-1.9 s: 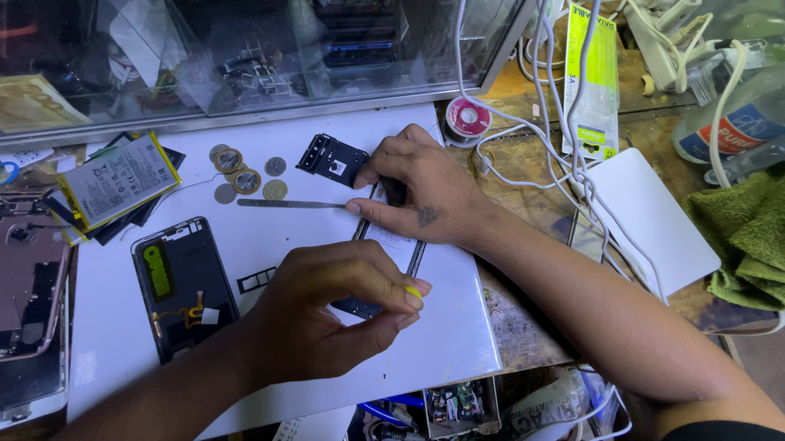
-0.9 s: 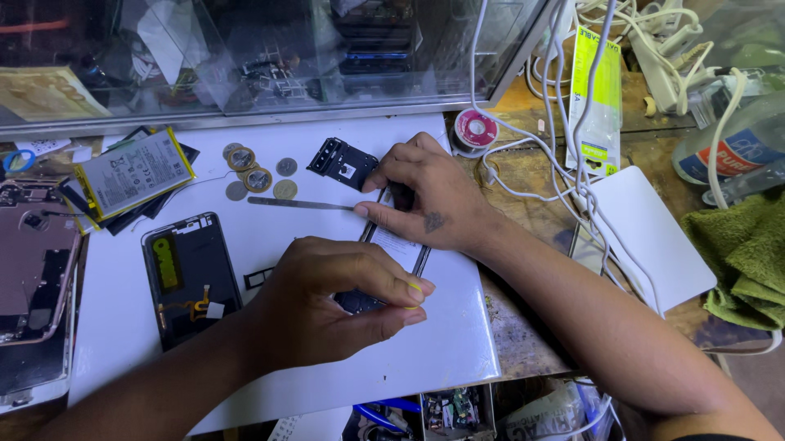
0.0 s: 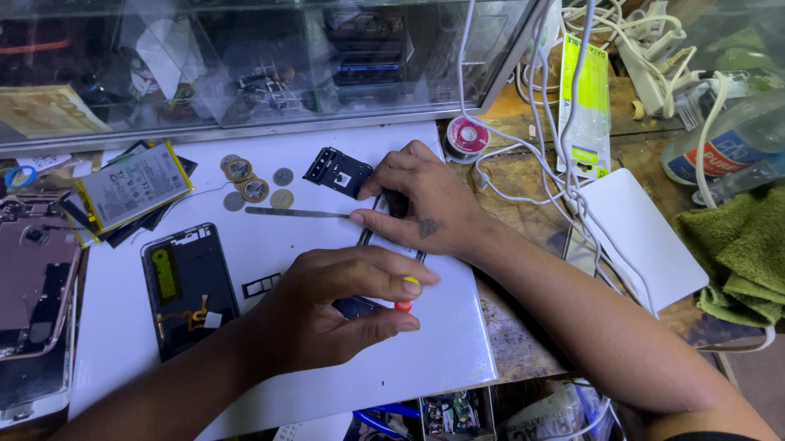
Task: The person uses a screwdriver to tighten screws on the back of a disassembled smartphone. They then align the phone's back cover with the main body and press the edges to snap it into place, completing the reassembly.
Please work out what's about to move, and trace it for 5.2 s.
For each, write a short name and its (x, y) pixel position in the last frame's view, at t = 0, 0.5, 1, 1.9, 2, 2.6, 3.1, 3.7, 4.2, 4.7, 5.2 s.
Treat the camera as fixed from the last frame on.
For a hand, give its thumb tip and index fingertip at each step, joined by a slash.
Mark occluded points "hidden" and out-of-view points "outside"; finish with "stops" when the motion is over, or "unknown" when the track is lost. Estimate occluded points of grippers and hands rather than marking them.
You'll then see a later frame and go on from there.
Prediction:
orange screwdriver with yellow cap: (404, 301) (403, 291) (394, 293) (357, 196) (355, 195) (354, 198) (355, 200) (361, 200) (368, 202) (360, 205) (342, 207)
left hand: (406, 326)/(404, 299) (406, 320)/(391, 306) (395, 302)/(390, 279) outside outside outside outside outside (303, 259)/(295, 248) (314, 249)/(319, 245) (317, 204)/(328, 181)
right hand: (359, 223)/(371, 199) (360, 223)/(370, 199) (360, 224)/(370, 201) (367, 212)/(380, 200) (364, 210)/(379, 198) (362, 213)/(383, 204) (362, 216)/(380, 204) (371, 217)/(389, 203) (373, 219)/(390, 201) (372, 216)/(390, 201) (353, 253)/(366, 213)

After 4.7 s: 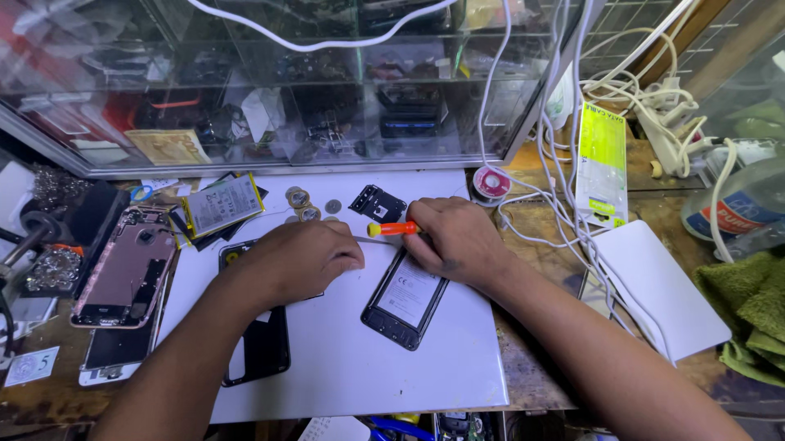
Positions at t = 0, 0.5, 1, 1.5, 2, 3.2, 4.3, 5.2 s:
orange screwdriver with yellow cap: (397, 228) (383, 224) (353, 218) (357, 221) (385, 269) (400, 282) stops
left hand: (356, 262)/(360, 260) (363, 219)/(374, 202) (360, 208)/(364, 180) (365, 210)/(372, 184) (397, 283)/(404, 232) (401, 267)/(413, 248) (400, 274)/(408, 258) (400, 275)/(408, 256)
right hand: (407, 238)/(423, 226) (388, 266)/(402, 233) (409, 227)/(409, 209) (412, 227)/(413, 213) (407, 254)/(405, 229) stops

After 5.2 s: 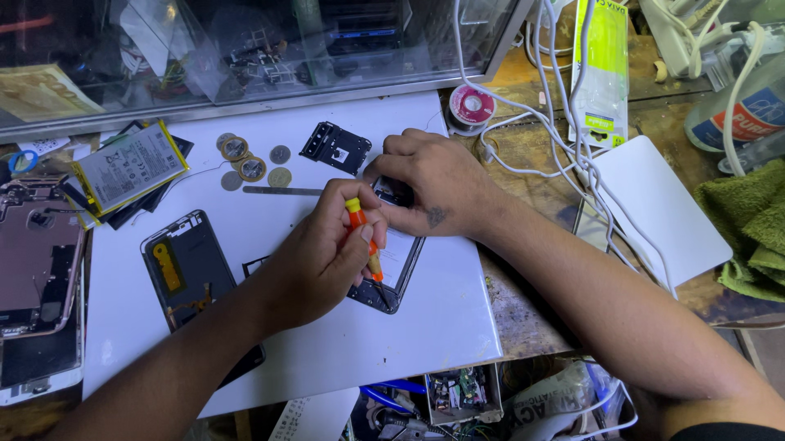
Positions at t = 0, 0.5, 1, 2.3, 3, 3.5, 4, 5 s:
orange screwdriver with yellow cap: (368, 246) (370, 243) (372, 247) (359, 242) (374, 252) (381, 266) (384, 271) (390, 282)
left hand: (367, 235)/(375, 210) (370, 237)/(378, 210) (377, 244)/(381, 217) (372, 243)/(373, 212) (388, 262)/(385, 228) (390, 285)/(400, 258) (402, 304)/(422, 284) (392, 301)/(413, 269)
right hand: (372, 212)/(374, 180) (407, 253)/(365, 207) (402, 308)/(355, 241) (399, 310)/(348, 239) (400, 306)/(346, 234) (404, 304)/(356, 259) (412, 305)/(343, 238) (404, 306)/(342, 237)

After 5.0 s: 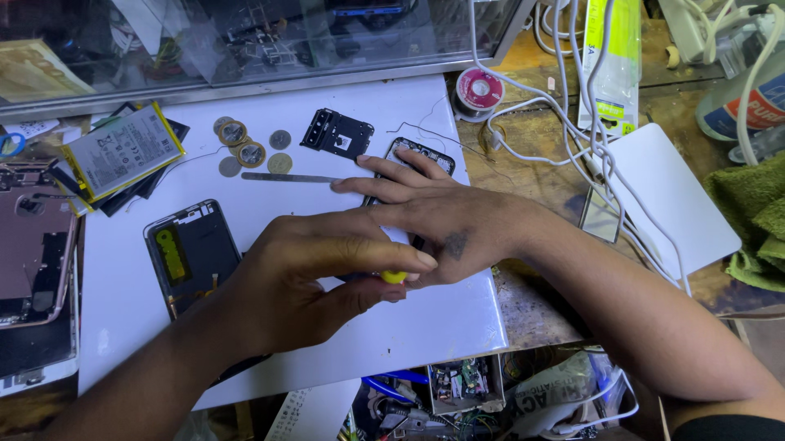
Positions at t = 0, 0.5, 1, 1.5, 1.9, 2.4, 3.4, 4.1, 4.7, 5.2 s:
orange screwdriver with yellow cap: (394, 278) (387, 282) (390, 284) (393, 287) (388, 281) (381, 274) (297, 198) (353, 230) (332, 217) (291, 195)
opened smartphone body with white battery: (399, 225) (399, 225) (399, 225) (399, 225) (399, 225) (399, 225) (385, 245) (405, 241) (397, 232) (405, 226)
left hand: (396, 298)/(419, 265) (400, 308)/(414, 276) (404, 322)/(417, 294) (383, 286)/(419, 278) (396, 304)/(407, 289) (376, 282)/(408, 263) (300, 156)/(317, 125) (390, 310)/(357, 212) (369, 279)/(327, 194) (336, 204)/(337, 193)
right hand: (405, 299)/(341, 228) (414, 292)/(352, 230) (421, 291)/(351, 236) (404, 296)/(340, 224) (414, 290)/(353, 232) (401, 293)/(346, 239) (417, 317)/(351, 233) (413, 127)/(419, 152) (372, 215)/(388, 182) (375, 212)/(409, 185)

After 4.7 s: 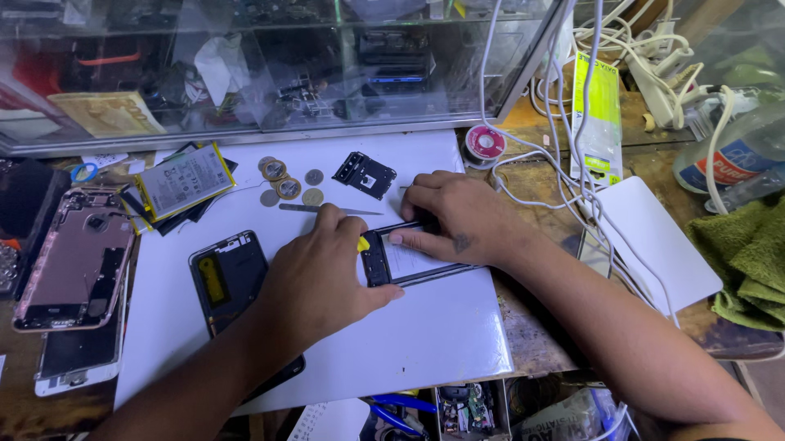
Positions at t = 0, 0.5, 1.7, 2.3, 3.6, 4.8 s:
orange screwdriver with yellow cap: (362, 245) (329, 226) (315, 214) (303, 196) (290, 172) (335, 202)
opened smartphone body with white battery: (423, 249) (427, 245) (411, 222) (408, 205) (392, 270) (389, 268)
black plastic motherboard cover: (364, 175) (364, 175) (364, 175) (364, 175) (360, 164) (394, 209)
left hand: (392, 301)/(358, 226) (367, 234)/(366, 226) (356, 225)/(358, 218) (344, 196)/(340, 205) (343, 183)/(337, 165) (381, 207)/(374, 188)
right hand: (397, 243)/(411, 217) (399, 241)/(428, 220) (439, 175)/(433, 162) (433, 169)/(434, 137) (397, 233)/(372, 194) (412, 209)/(373, 194)

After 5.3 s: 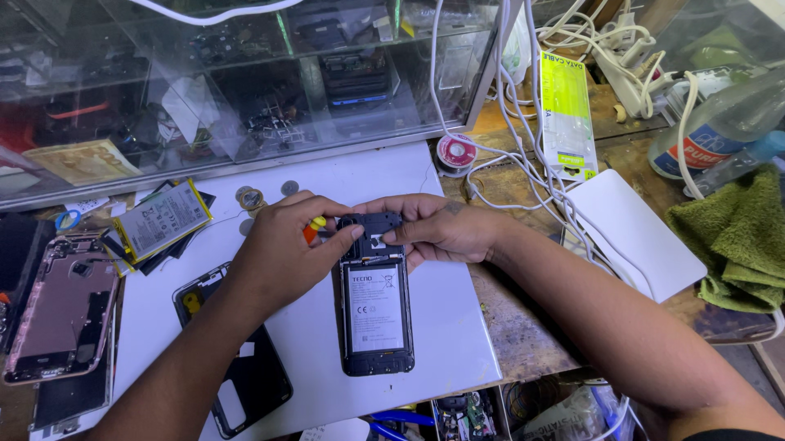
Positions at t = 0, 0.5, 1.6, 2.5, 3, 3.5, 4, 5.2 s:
left hand: (355, 236)/(348, 219) (351, 222)/(342, 221) (347, 222)/(350, 215) (356, 233)/(356, 217) (363, 261)/(352, 219) (359, 273)/(354, 219) (362, 267)/(352, 222) (352, 233)/(351, 233)
right hand: (384, 240)/(348, 218) (398, 267)/(348, 224) (389, 270)/(345, 221) (391, 260)/(351, 224) (388, 254)/(351, 218) (388, 256)/(349, 219) (388, 250)/(350, 220) (391, 248)/(351, 215)

